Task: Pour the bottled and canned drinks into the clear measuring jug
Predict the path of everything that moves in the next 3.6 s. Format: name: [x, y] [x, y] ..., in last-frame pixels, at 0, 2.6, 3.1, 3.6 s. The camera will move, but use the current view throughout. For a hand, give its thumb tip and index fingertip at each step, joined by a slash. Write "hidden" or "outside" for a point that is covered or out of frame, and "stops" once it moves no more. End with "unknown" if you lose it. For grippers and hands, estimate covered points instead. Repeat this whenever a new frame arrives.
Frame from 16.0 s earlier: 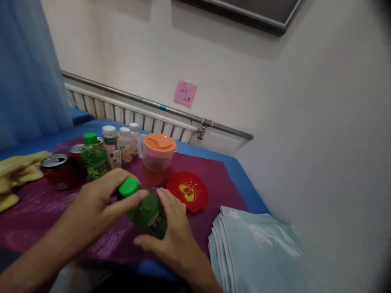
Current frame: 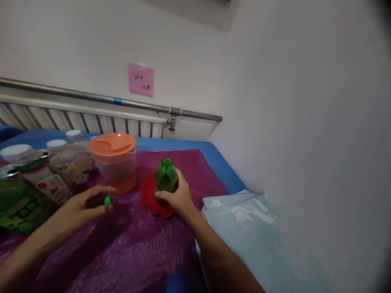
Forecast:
green plastic drink bottle: [166, 180] [204, 163] [204, 154] [203, 146]
green bottle cap: [108, 200] [213, 148] [211, 139] [210, 133]
right hand: [155, 193]/[166, 168] [199, 178]/[198, 178] [195, 172]/[197, 167] [191, 162]/[191, 158]

